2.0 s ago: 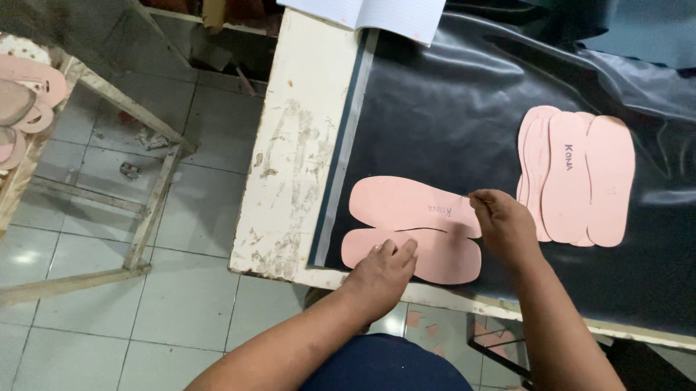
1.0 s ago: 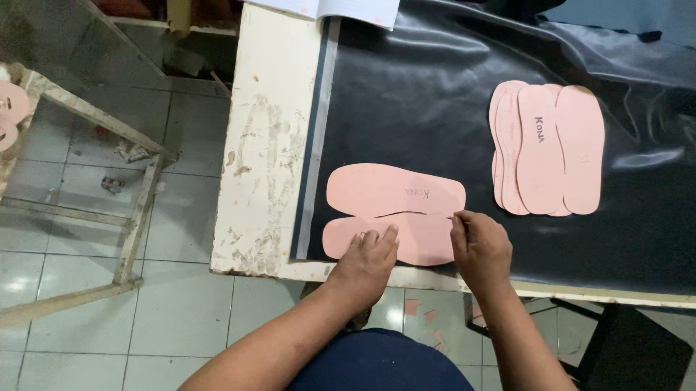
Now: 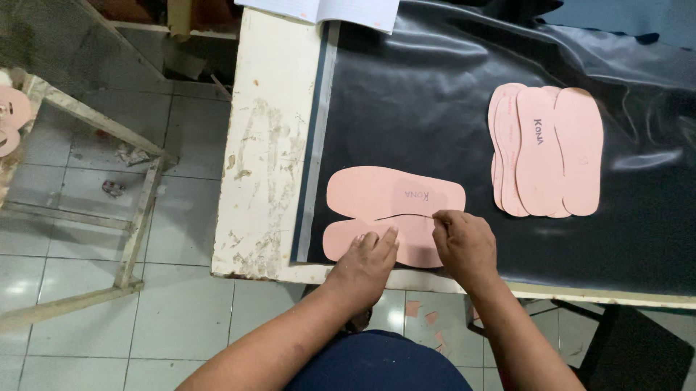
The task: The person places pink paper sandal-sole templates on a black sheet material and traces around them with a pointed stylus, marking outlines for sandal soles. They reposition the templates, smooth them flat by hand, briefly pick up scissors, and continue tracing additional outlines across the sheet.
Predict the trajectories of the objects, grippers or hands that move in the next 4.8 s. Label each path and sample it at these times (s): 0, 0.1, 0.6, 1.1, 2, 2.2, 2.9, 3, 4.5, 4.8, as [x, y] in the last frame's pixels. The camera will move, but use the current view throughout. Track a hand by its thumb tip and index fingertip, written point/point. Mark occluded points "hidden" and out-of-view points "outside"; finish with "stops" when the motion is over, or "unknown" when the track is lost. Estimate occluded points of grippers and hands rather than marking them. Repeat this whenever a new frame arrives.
pink paired sole template marked 40: [395, 216] [395, 216] [395, 216] [395, 216] [395, 216] [395, 216] [395, 216] [395, 216] [504, 223] [537, 226]
stack of pink sole templates: [546, 150] [546, 150] [546, 150] [546, 150] [536, 151] [529, 150] [535, 147] [533, 149] [576, 68] [576, 68]
left hand: [379, 270]/[392, 239] [380, 269]/[392, 239] [379, 270]/[395, 243] [376, 270]/[394, 243] [493, 188]/[472, 169] [498, 167]/[473, 164] [524, 177]/[493, 167] [525, 174]/[498, 170] [365, 254]/[330, 230] [437, 259]/[433, 237]
right hand: [437, 222]/[438, 217] [444, 221]/[443, 215] [449, 223]/[446, 216] [426, 220]/[428, 213] [583, 194]/[585, 187] [572, 198]/[565, 192] [575, 191]/[589, 169] [580, 192]/[580, 175] [564, 243]/[564, 236] [592, 257]/[587, 248]

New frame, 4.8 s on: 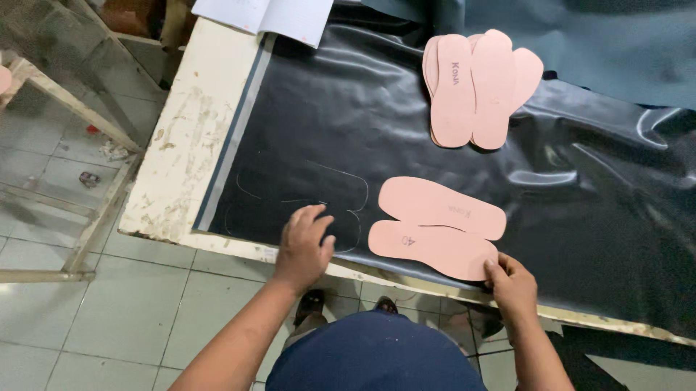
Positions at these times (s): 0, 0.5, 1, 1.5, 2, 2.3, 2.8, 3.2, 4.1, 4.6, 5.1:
pink paired sole template marked 40: [438, 226] [428, 232] stops
left hand: [331, 241]/[329, 220] [362, 259]/[355, 233] [362, 259]/[361, 240] [362, 260]/[360, 245] [362, 259]/[357, 238] [360, 262]/[362, 235] [361, 261]/[363, 235] [360, 261]/[357, 234] [410, 290]/[412, 266] [407, 287]/[412, 274] [405, 285]/[411, 265]
right hand: [488, 261]/[489, 255] [480, 267]/[486, 261] [481, 278]/[486, 261] [480, 278]/[486, 261] [481, 279]/[486, 260] [480, 278]/[485, 260] [480, 279]/[485, 260] [480, 279]/[485, 263] [413, 240]/[409, 233] [360, 246]/[362, 243] [396, 230]/[396, 227]

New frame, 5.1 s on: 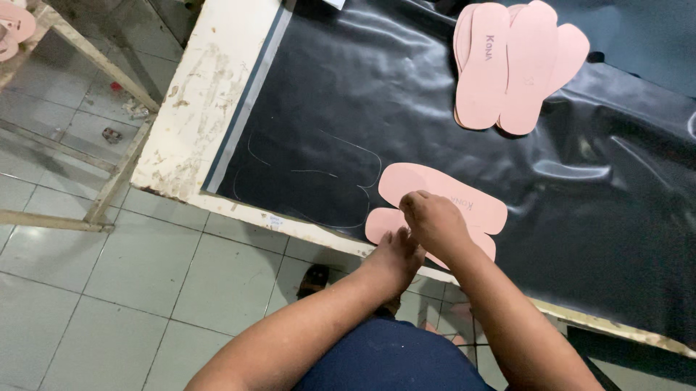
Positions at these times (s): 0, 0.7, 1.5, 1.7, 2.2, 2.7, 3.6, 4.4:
thin metal stylus: hidden [399, 155] [510, 222] [495, 234] [496, 268] [429, 256] [444, 219] [485, 227]
left hand: [409, 267]/[417, 248] [410, 263]/[422, 244] [404, 268]/[425, 240] [405, 276]/[424, 243] [402, 261]/[423, 244] [425, 225]/[417, 227] [403, 237]/[418, 231] [402, 241]/[418, 232]
right hand: [405, 210]/[406, 207] [399, 152]/[402, 151] [513, 225]/[516, 221] [500, 236]/[504, 232] [498, 273]/[500, 268] [433, 267]/[432, 258] [450, 226]/[448, 222] [491, 231]/[490, 230]

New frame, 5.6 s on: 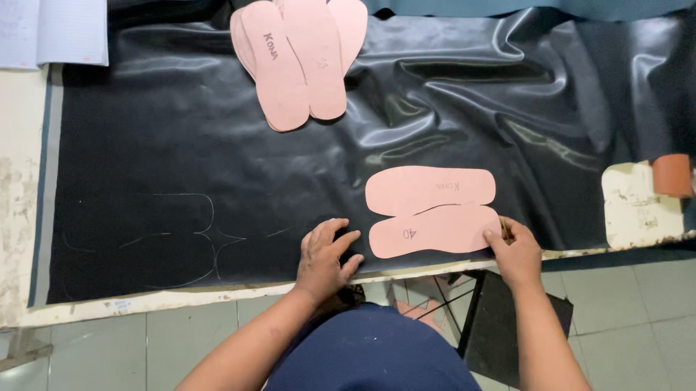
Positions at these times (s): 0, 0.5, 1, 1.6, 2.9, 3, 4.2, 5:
pink paired sole template marked 40: [433, 210] [423, 208] [360, 216] [306, 200] hidden hidden hidden hidden
left hand: [359, 260]/[356, 234] [348, 268]/[348, 240] [318, 269]/[290, 247] [223, 291]/[212, 269] outside outside outside outside
right hand: [487, 232]/[498, 219] [479, 232]/[491, 223] [431, 234]/[426, 237] [350, 191]/[356, 185] outside outside outside outside

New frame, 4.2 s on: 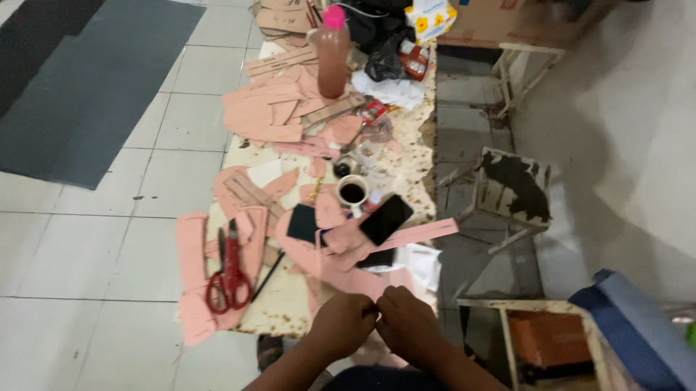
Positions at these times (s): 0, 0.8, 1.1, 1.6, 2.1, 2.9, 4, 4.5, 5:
left hand: [374, 314]/[370, 318] [411, 242]/[411, 240] [431, 219]/[430, 220] [425, 166]/[419, 169] [420, 162]/[414, 166] [419, 165]/[413, 169] [420, 168]/[414, 170] [421, 166]/[416, 168] [422, 162]/[417, 165]
right hand: [380, 321]/[383, 312] [458, 189]/[464, 194] [449, 138]/[445, 142] [436, 107]/[427, 115] [432, 87]/[432, 72] [464, 97]/[462, 90] [441, 114]/[435, 114] [452, 119]/[452, 122] [455, 120]/[454, 123]

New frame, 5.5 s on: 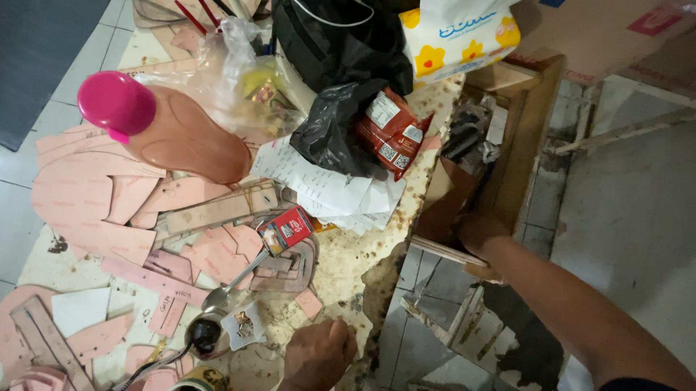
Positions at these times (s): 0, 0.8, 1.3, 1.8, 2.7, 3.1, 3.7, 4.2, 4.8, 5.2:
left hand: [352, 332]/[341, 336] [354, 335]/[342, 336] [312, 353]/[311, 343] outside outside outside outside outside outside unknown
right hand: [458, 227]/[456, 223] [508, 192]/[513, 187] [431, 184]/[430, 173] [317, 349]/[313, 337] outside outside outside outside outside outside

